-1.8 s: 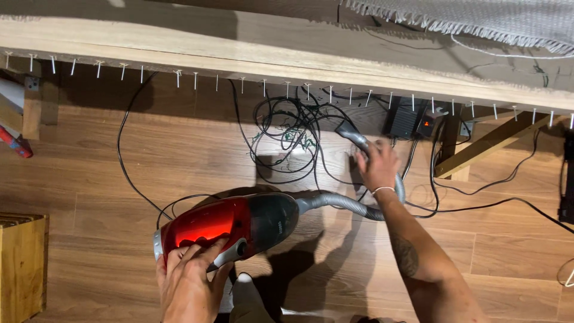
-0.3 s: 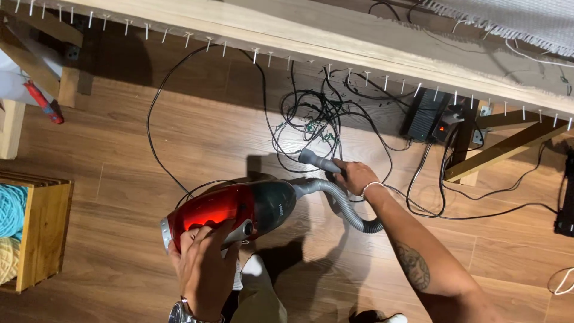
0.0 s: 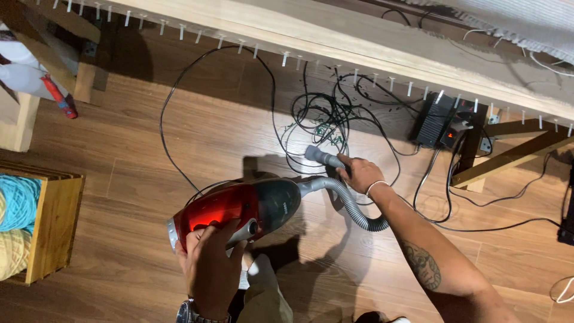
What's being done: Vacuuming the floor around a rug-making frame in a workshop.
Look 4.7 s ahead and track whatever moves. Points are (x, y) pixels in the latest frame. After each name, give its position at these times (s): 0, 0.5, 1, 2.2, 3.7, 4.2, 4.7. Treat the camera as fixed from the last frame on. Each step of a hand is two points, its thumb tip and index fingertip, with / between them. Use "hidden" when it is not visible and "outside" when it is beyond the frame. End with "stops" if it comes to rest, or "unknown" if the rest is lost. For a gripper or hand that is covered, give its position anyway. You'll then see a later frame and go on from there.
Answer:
red handheld vacuum cleaner with grey hose: (246, 212) (232, 212) (233, 210) (243, 210) (252, 213) (255, 208) (256, 207)
left hand: (245, 241)/(235, 222) (233, 243)/(221, 218) (232, 239)/(218, 215) (241, 240)/(231, 215) (252, 242)/(242, 216) (256, 239)/(247, 214) (255, 240)/(246, 214)
right hand: (337, 171)/(337, 157) (318, 166)/(318, 154) (315, 152)/(315, 141) (360, 159)/(364, 150) (360, 171)/(363, 159) (379, 149)/(390, 142) (371, 146)/(379, 141)

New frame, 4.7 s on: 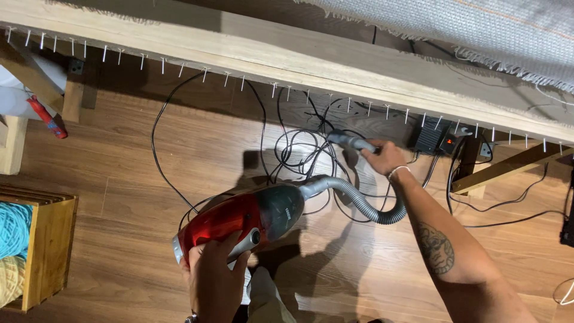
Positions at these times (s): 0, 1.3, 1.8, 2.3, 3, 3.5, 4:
red handheld vacuum cleaner with grey hose: (249, 219) (239, 218) (234, 222) (220, 217) (216, 223) (229, 212) (222, 213)
left hand: (250, 255)/(240, 229) (239, 250)/(227, 225) (233, 250)/(219, 224) (217, 249)/(205, 222) (212, 255)/(197, 230) (225, 246)/(210, 219) (224, 245)/(208, 221)
right hand: (363, 150)/(371, 145) (327, 142)/(329, 135) (316, 139)/(324, 135) (306, 116)/(321, 101) (331, 117)/(336, 107) (360, 126)/(366, 114) (329, 125)/(328, 118)

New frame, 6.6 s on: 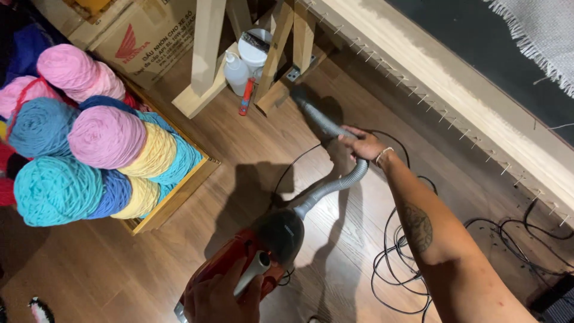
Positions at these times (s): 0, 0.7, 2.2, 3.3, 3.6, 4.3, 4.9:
red handheld vacuum cleaner with grey hose: (256, 256) (308, 282) (405, 295) (444, 298) (445, 305) (466, 276) (461, 260)
left hand: (261, 285)/(243, 249) (336, 320)/(323, 288) (399, 309)/(403, 296) outside/(470, 320) outside outside (515, 274)/(469, 247)
right hand: (341, 138)/(342, 139) (435, 225)/(425, 221) (551, 309)/(551, 316) (566, 287)/(564, 280) outside outside/(565, 308) (566, 282)/(559, 276)

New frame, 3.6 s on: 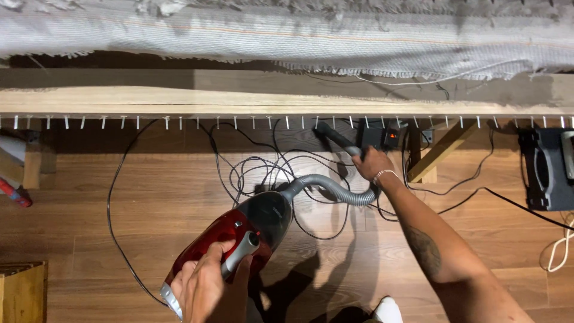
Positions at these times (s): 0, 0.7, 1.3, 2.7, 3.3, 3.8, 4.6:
red handheld vacuum cleaner with grey hose: (240, 236) (236, 203) (229, 194) (235, 184) (212, 201) (216, 208) (235, 212)
left hand: (248, 259)/(230, 243) (251, 227)/(234, 211) (223, 185)/(198, 190) (227, 172)/(208, 176) (196, 191)/(174, 198) (200, 199)/(183, 205) (218, 199)/(203, 212)
right hand: (355, 156)/(369, 155) (364, 131)/(368, 139) (335, 130)/(338, 126) (370, 113)/(375, 115) (323, 134)/(328, 127) (330, 137)/(334, 126) (343, 149)/(354, 147)

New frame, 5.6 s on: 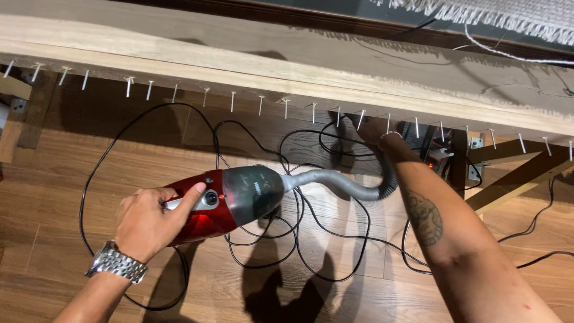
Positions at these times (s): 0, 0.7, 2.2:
red handheld vacuum cleaner with grey hose: (220, 201) (249, 191) (294, 202)
left hand: (200, 189)/(182, 199) (239, 177)/(214, 184) (301, 197)/(260, 195)
right hand: (357, 119)/(368, 123) (420, 124)/(422, 125) (461, 151)/(470, 140)

